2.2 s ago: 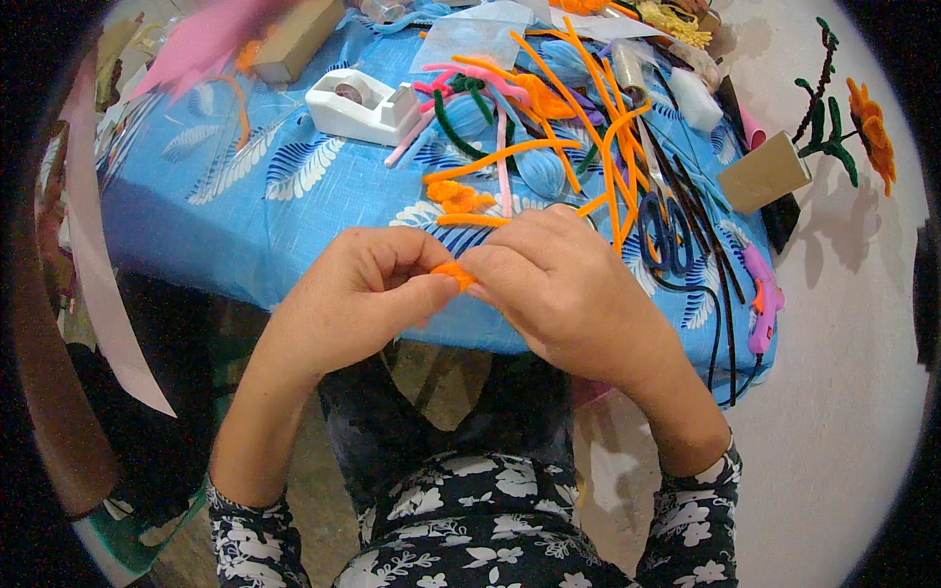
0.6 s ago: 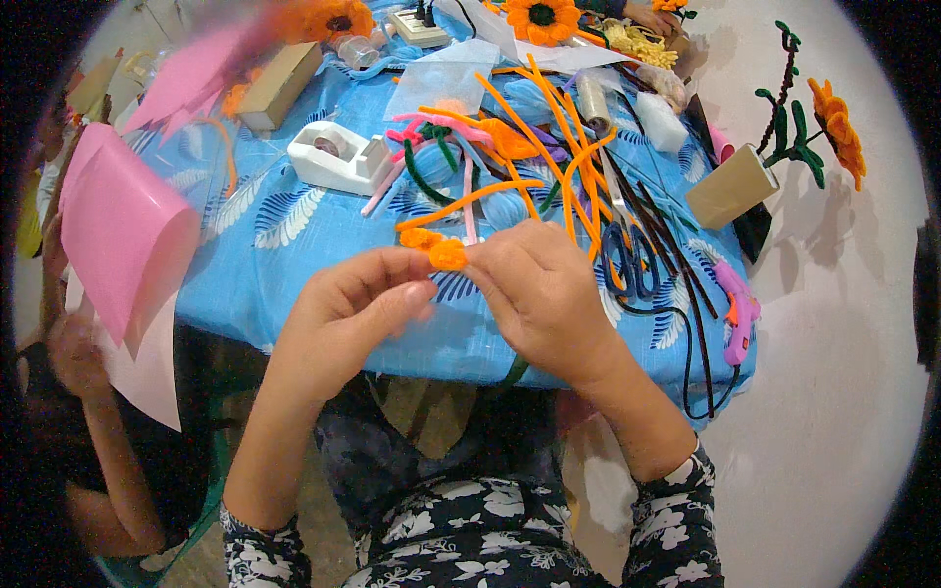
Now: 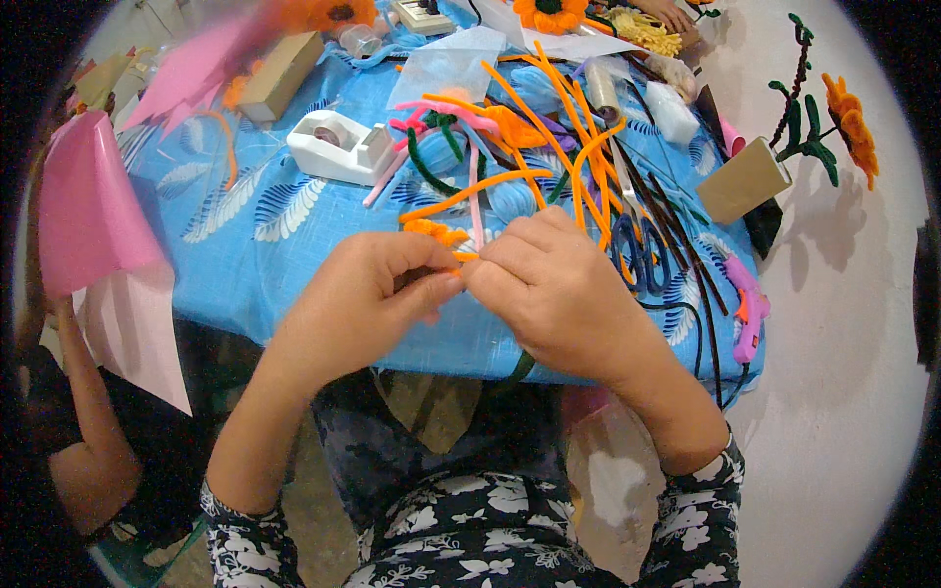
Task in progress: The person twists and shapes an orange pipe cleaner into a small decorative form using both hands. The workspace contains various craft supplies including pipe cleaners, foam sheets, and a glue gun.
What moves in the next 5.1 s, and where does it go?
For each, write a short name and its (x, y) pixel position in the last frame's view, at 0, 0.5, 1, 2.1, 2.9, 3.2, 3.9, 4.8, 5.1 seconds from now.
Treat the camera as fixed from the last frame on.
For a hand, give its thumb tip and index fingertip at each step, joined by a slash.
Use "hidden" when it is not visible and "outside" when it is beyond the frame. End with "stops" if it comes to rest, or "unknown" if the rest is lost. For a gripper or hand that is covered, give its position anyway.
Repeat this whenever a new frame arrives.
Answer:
small twisted orange pipe cleaner petal: (457, 272) (457, 279) (442, 280) (434, 253) (434, 263) (433, 252) (436, 266) (431, 280) (430, 281)
left hand: (455, 286)/(452, 288) (445, 297)/(442, 292) (437, 297)/(436, 299) (411, 274)/(427, 283) (406, 276)/(428, 284) (407, 268)/(426, 273) (422, 265)/(431, 265) (424, 276)/(436, 282) (431, 283)/(440, 290)
right hand: (486, 299)/(488, 292) (482, 307)/(493, 297) (484, 302)/(462, 277) (458, 267)/(452, 278) (459, 252)/(443, 244) (460, 266)/(457, 252) (457, 295)/(460, 283) (461, 291)/(440, 259) (447, 289)/(448, 270)

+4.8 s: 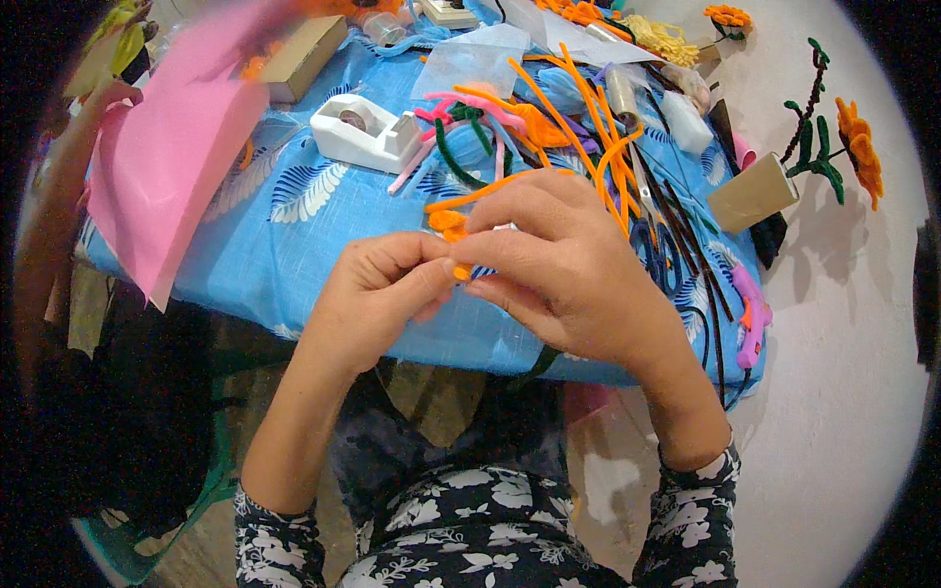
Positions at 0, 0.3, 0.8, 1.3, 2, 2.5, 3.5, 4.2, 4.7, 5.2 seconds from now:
small twisted orange pipe cleaner petal: (460, 270) (459, 272) (458, 255) (450, 250) (461, 263) (469, 272) (475, 263) (492, 254) (505, 249) (470, 270)
left hand: (452, 266)/(463, 274) (459, 274)/(466, 282) (453, 274)/(462, 280) (443, 262)/(454, 274) (453, 278)/(465, 281) (461, 288)/(461, 284) (450, 275)/(462, 285) (463, 274)/(461, 263) (472, 277)/(475, 267) (442, 275)/(453, 285)
right hand: (491, 283)/(474, 250) (477, 280)/(480, 261) (461, 267)/(468, 247) (493, 294)/(462, 268) (488, 286)/(465, 258) (486, 277)/(489, 269) (489, 288)/(489, 256) (487, 271)/(504, 264) (490, 268)/(489, 272) (498, 281)/(489, 240)

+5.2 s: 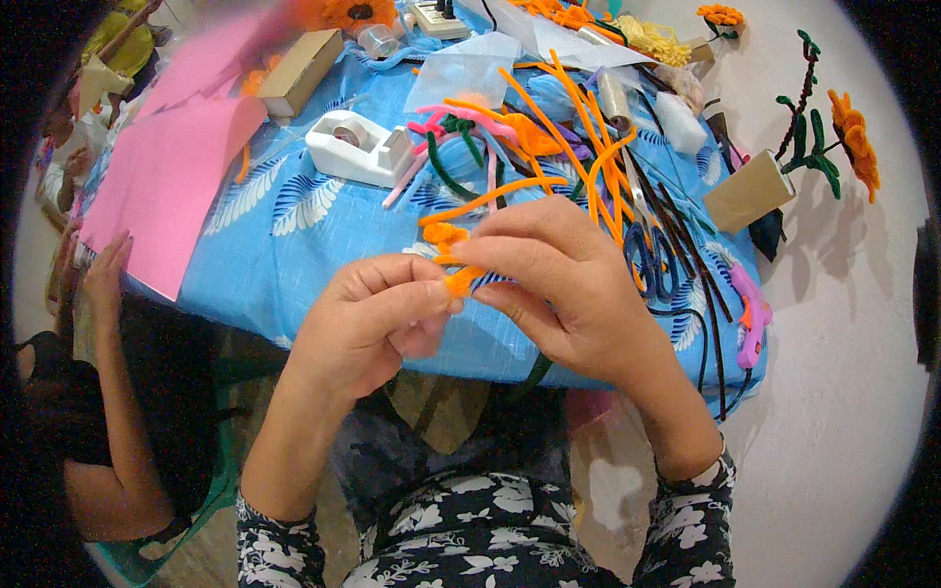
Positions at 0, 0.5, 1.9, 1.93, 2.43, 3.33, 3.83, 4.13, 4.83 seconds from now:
small twisted orange pipe cleaner petal: (462, 281) (483, 335) (509, 426) (509, 425) (515, 404) (526, 367) (518, 364) (518, 373) (515, 361)
left hand: (436, 286)/(446, 295) (469, 328)/(475, 340) (497, 415)/(506, 417) (500, 416)/(507, 417) (510, 441)/(524, 439) (501, 357)/(521, 365) (491, 353)/(510, 361) (492, 359)/(509, 370) (494, 351)/(506, 360)
right hand: (489, 291)/(479, 251) (516, 347)/(497, 320) (543, 433)/(518, 404) (546, 435)/(520, 406) (544, 457)/(533, 430) (542, 370)/(537, 344) (540, 366)/(524, 342) (543, 371)/(524, 352) (528, 362)/(526, 346)

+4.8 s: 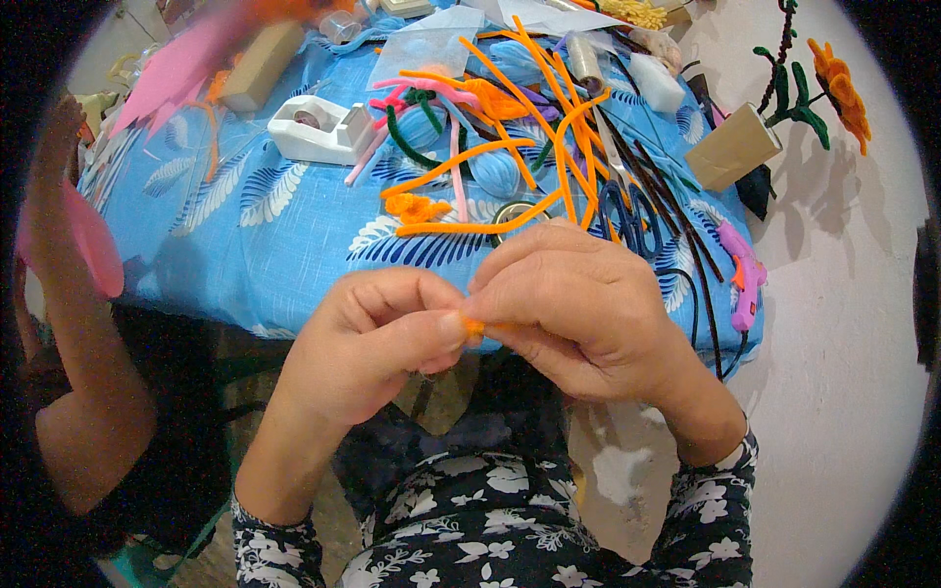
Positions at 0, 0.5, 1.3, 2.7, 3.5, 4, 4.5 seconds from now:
small twisted orange pipe cleaner petal: (473, 326) (470, 295) (462, 313) (473, 316) (473, 325) (476, 315) (475, 315)
left hand: (449, 317)/(465, 327) (449, 303)/(457, 300) (443, 311)/(455, 318) (456, 317)/(464, 321) (444, 315)/(460, 323) (452, 320)/(454, 311) (450, 326)/(446, 315)
right hand: (489, 327)/(481, 308) (485, 307)/(480, 291) (482, 314)/(471, 298) (478, 328)/(471, 306) (488, 320)/(469, 309) (479, 322)/(471, 302) (472, 328)/(472, 304)

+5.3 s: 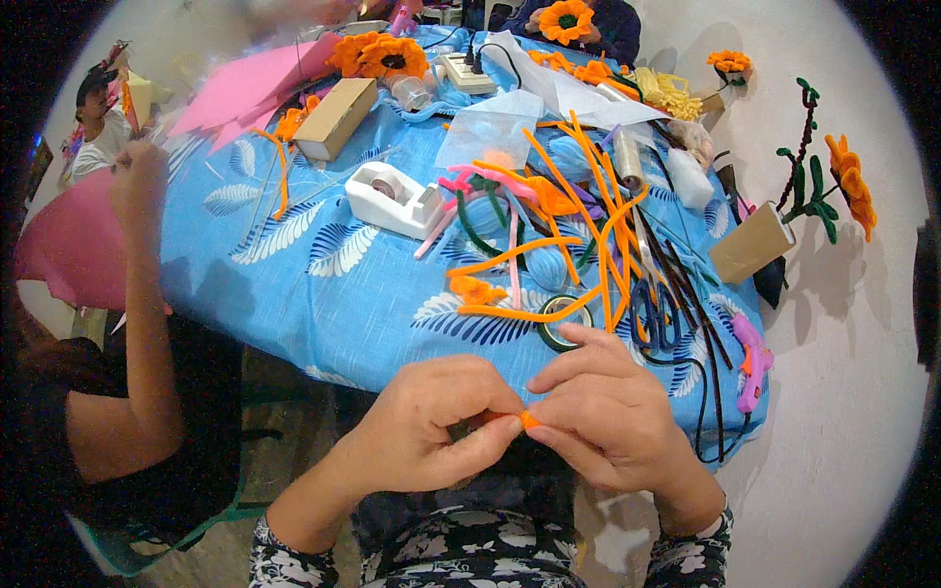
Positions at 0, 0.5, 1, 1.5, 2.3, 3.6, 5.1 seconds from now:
small twisted orange pipe cleaner petal: (529, 420) (536, 387) (528, 318) (515, 308) (519, 311) (511, 316) (509, 310)
left hand: (510, 426)/(510, 421) (506, 400)/(505, 388) (494, 351)/(498, 307) (496, 309)/(499, 313) (503, 313)/(505, 314) (499, 300)/(504, 309) (491, 311)/(487, 307)
right hand: (533, 433)/(543, 423) (526, 403)/(538, 388) (555, 324)/(549, 330) (534, 328)/(532, 317) (524, 323)/(524, 315) (520, 325)/(514, 328) (517, 323)/(516, 326)

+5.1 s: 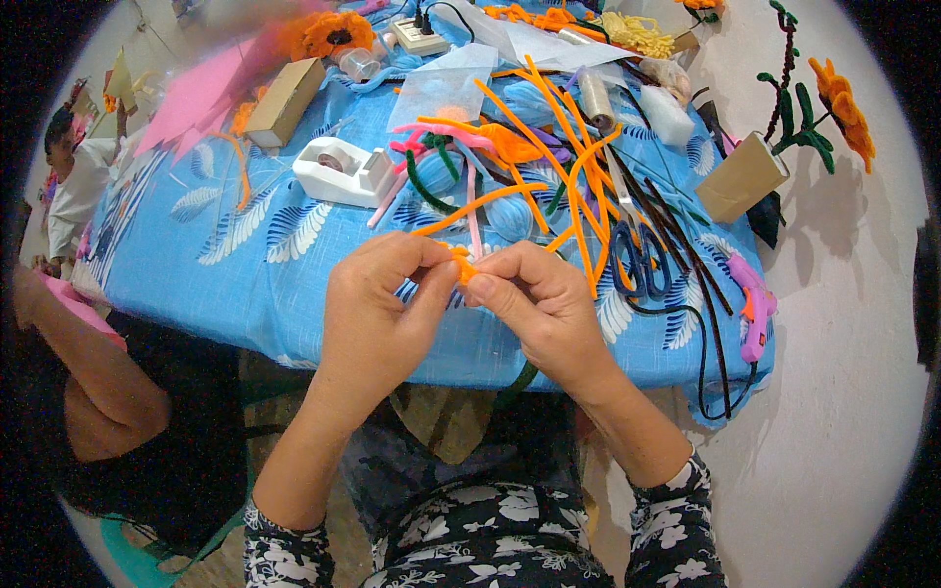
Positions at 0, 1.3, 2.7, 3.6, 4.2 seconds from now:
small twisted orange pipe cleaner petal: (465, 269) (456, 263) (380, 218) (351, 217) (377, 235)
left hand: (445, 272)/(440, 269) (426, 259)/(439, 262) (360, 225)/(362, 226) (334, 230)/(337, 230) (359, 242)/(362, 243)
right hand: (474, 283)/(475, 286) (483, 267)/(468, 268) (546, 234)/(504, 234) (451, 258)/(447, 243) (461, 218)/(462, 206)

